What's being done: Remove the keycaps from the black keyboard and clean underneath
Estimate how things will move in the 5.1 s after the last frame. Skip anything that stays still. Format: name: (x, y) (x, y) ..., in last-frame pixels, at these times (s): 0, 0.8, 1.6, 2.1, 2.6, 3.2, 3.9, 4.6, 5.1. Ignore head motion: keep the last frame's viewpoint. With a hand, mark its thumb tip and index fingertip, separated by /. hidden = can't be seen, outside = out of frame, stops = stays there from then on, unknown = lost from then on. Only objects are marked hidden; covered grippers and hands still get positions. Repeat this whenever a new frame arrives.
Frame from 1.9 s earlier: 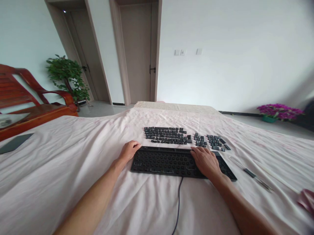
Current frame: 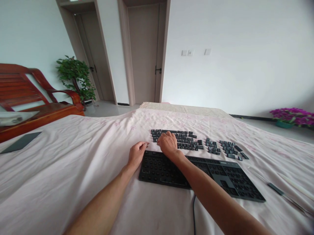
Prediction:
wide black keycap: (158, 144) (152, 145) (158, 152) hidden hidden hidden hidden hidden hidden
small black keycap: (165, 146) (165, 146) (165, 146) (165, 146) (165, 146) (165, 145) (157, 144) (155, 149) (163, 147)
left hand: (147, 144)/(149, 144) (152, 147)/(151, 144) (147, 147)/(147, 151) (147, 148)/(147, 153) (147, 148)/(147, 152) (147, 148)/(147, 153) (151, 149)/(151, 142) (156, 151)/(156, 147) (149, 145)/(152, 145)
right hand: (158, 142)/(158, 144) (153, 145)/(153, 149) (160, 152)/(158, 152) (160, 153)/(160, 158) (159, 159)/(157, 161) (167, 143)/(166, 146) (156, 143)/(156, 145) (156, 149)/(156, 150) (164, 148)/(163, 148)

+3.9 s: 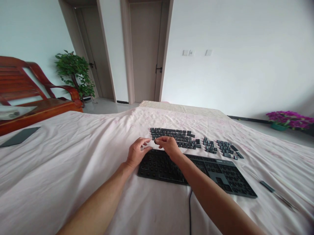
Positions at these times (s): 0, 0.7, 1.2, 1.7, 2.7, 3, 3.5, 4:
small black keycap: (156, 142) (154, 147) (163, 145) (160, 152) hidden hidden hidden hidden
small black keycap: hidden hidden hidden hidden hidden (166, 144) (161, 144) (156, 147)
left hand: (150, 146)/(151, 140) (155, 148)/(155, 145) (148, 143)/(151, 142) (147, 146)/(148, 148) (148, 146)/(148, 149) (147, 146)/(148, 149) (149, 145)/(151, 143) (157, 148)/(156, 145)
right hand: (155, 141)/(155, 142) (155, 146)/(156, 147) (163, 146)/(162, 146) (163, 151)/(161, 152) (169, 149)/(163, 149) (169, 141)/(169, 145) (163, 143)/(163, 144) (156, 147)/(159, 149)

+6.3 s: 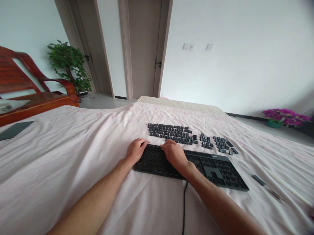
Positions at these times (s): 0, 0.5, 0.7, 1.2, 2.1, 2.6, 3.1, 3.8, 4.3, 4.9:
small black keycap: hidden hidden hidden (167, 140) (167, 140) (167, 140) (167, 140) (167, 140) (161, 139) (159, 144)
left hand: (147, 142)/(149, 144) (147, 142)/(150, 144) (147, 142)/(149, 144) (147, 142)/(149, 144) (151, 139)/(150, 131) (150, 137)/(149, 130) (148, 137)/(150, 133) (150, 139)/(152, 135) (158, 143)/(159, 136) (157, 144)/(159, 142)
right hand: (163, 147)/(162, 151) (164, 147)/(161, 147) (163, 147)/(162, 150) (167, 152)/(162, 151) (223, 158)/(225, 152) (222, 160)/(223, 153) (206, 154)/(203, 149) (168, 138)/(168, 140) (161, 138)/(162, 142) (161, 143)/(160, 145)

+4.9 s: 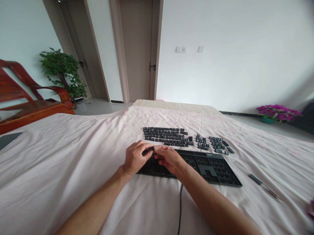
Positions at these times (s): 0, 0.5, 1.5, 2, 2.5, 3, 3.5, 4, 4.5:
small black keycap: (153, 149) (154, 151) (162, 148) (163, 149) (162, 149) (162, 149) (162, 149) (163, 148) hidden
left hand: (150, 149)/(153, 147) (152, 151)/(153, 149) (142, 144)/(144, 146) stops
right hand: (154, 148)/(154, 150) (154, 150)/(155, 152) (163, 148)/(163, 150) (164, 150)/(164, 154) (165, 153)/(162, 153) (164, 149)/(164, 154) (164, 149)/(164, 152) (165, 149)/(163, 152) (165, 153)/(162, 152)

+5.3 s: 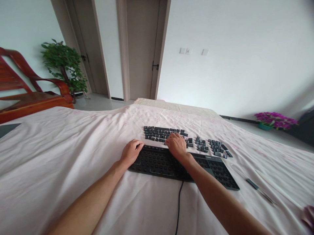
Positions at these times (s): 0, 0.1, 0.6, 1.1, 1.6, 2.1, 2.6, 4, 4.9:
small black keycap: (165, 144) (165, 144) (157, 143) (154, 147) (154, 149) (171, 146) (167, 149) hidden hidden
small black keycap: hidden hidden hidden (170, 144) (170, 144) (170, 144) (170, 144) (170, 144) (160, 144)
left hand: (143, 144)/(145, 145) (143, 144)/(145, 146) (153, 148)/(153, 139) (153, 147)/(155, 145) (154, 150)/(156, 148) (144, 143)/(146, 143) (142, 143)/(144, 145) (142, 144)/(145, 145) (153, 147)/(152, 138)
right hand: (167, 142)/(168, 145) (166, 142)/(167, 144) (158, 141)/(159, 145) (156, 146)/(157, 149) (156, 149)/(157, 152) (173, 146)/(171, 146) (169, 149)/(167, 150) (175, 143)/(171, 144) (160, 143)/(162, 147)

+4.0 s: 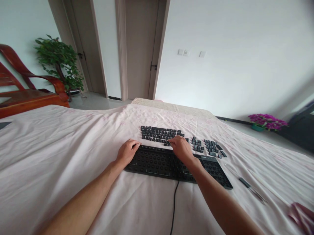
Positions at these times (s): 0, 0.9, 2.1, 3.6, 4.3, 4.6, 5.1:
small black keycap: (166, 144) (156, 144) (158, 146) hidden hidden hidden hidden
small black keycap: (170, 145) (170, 145) (170, 145) (170, 145) (169, 145) (169, 145) (155, 150)
left hand: (139, 144)/(141, 145) (149, 147)/(149, 138) (150, 150)/(152, 138) (139, 145)/(142, 145) (139, 145)/(142, 144) (139, 145)/(142, 144) (155, 151)/(155, 147)
right hand: (172, 143)/(168, 144) (157, 143)/(158, 147) (160, 146)/(159, 148) (170, 156)/(166, 155) (170, 143)/(170, 146) (170, 143)/(169, 146) (155, 150)/(157, 154)

